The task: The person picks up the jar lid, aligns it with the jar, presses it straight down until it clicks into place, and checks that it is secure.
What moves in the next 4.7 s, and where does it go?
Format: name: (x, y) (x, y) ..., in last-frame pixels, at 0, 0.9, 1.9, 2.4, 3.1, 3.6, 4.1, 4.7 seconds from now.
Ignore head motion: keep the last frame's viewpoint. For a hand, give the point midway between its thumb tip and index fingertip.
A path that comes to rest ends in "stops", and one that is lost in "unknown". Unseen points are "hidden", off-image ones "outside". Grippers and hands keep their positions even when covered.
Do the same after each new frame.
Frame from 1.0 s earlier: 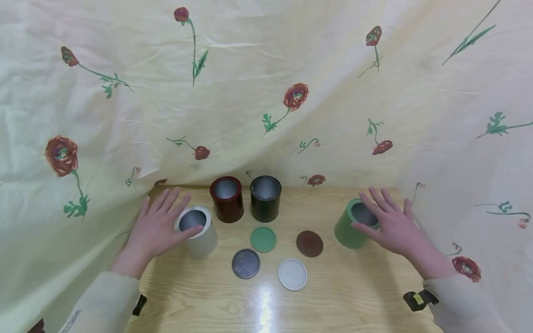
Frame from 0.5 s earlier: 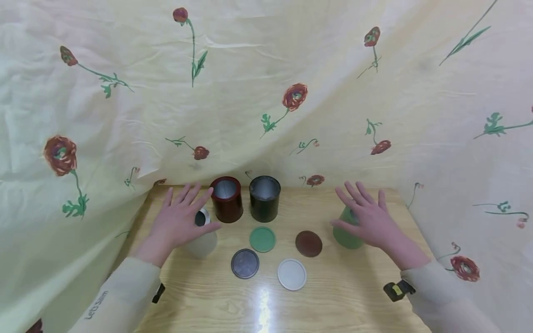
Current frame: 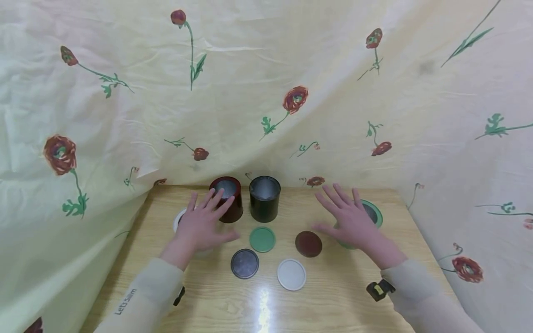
left hand: (244, 216) (257, 232) (260, 237) (260, 239) (259, 239) (258, 237) (261, 240) (261, 241)
right hand: (325, 210) (304, 230) (289, 237) (286, 240) (282, 240) (283, 241) (281, 243) (279, 244)

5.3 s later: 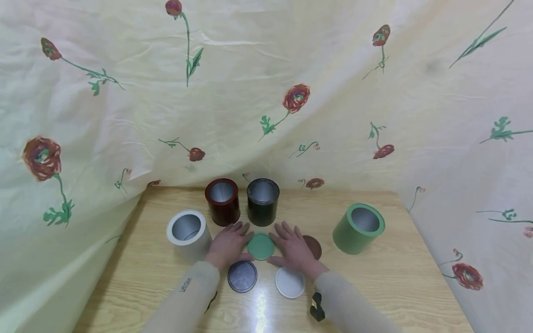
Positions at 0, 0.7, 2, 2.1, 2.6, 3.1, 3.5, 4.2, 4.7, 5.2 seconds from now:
green round lid: (261, 246) (263, 246) (274, 233) (276, 231) (288, 223) (301, 218) (313, 216) (338, 215) (349, 217) (357, 216)
left hand: (262, 246) (265, 247) (274, 233) (277, 231) (288, 222) (301, 217) (313, 215) (337, 212) (348, 214) (356, 215)
right hand: (277, 246) (279, 247) (291, 234) (294, 232) (305, 223) (319, 219) (331, 217) (356, 217) (367, 219) (376, 219)

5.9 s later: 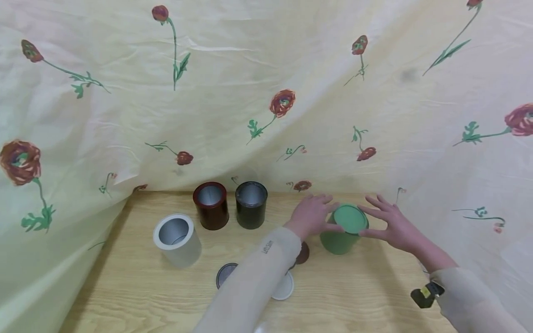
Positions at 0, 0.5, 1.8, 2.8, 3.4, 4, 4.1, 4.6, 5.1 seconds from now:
left hand: (351, 218) (353, 216) (353, 217) (353, 217) (354, 217) (353, 216) (353, 217) (353, 216) (321, 208)
right hand: (369, 221) (371, 220) (369, 220) (367, 218) (366, 222) (365, 220) (365, 221) (364, 220) (342, 216)

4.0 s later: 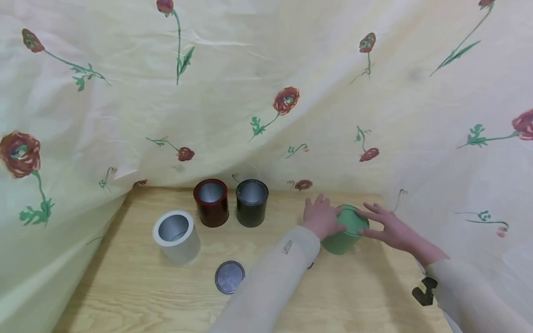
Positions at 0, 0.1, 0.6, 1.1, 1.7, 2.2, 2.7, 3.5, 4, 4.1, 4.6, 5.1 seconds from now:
left hand: (354, 217) (354, 218) (355, 217) (323, 208) (282, 215) (255, 226) (245, 244) (236, 271) (234, 276) stops
right hand: (367, 221) (366, 222) (365, 222) (343, 216) (311, 226) (289, 238) (277, 247) (260, 264) (255, 269) (255, 269) (251, 273) (249, 274)

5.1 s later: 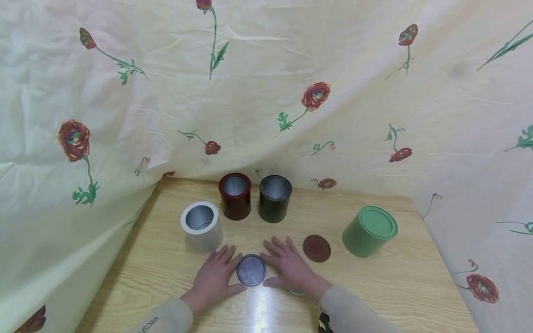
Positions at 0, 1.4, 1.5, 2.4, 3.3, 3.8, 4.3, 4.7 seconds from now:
glossy black round lid: (252, 270) (269, 255) (271, 251) (282, 219) (283, 195) (283, 189) stops
left hand: (252, 271) (271, 252) (273, 249) (282, 216) (282, 192) (282, 186) (280, 185) unknown
right hand: (270, 269) (287, 252) (289, 249) (300, 217) (300, 194) (300, 187) (297, 186) (295, 187)

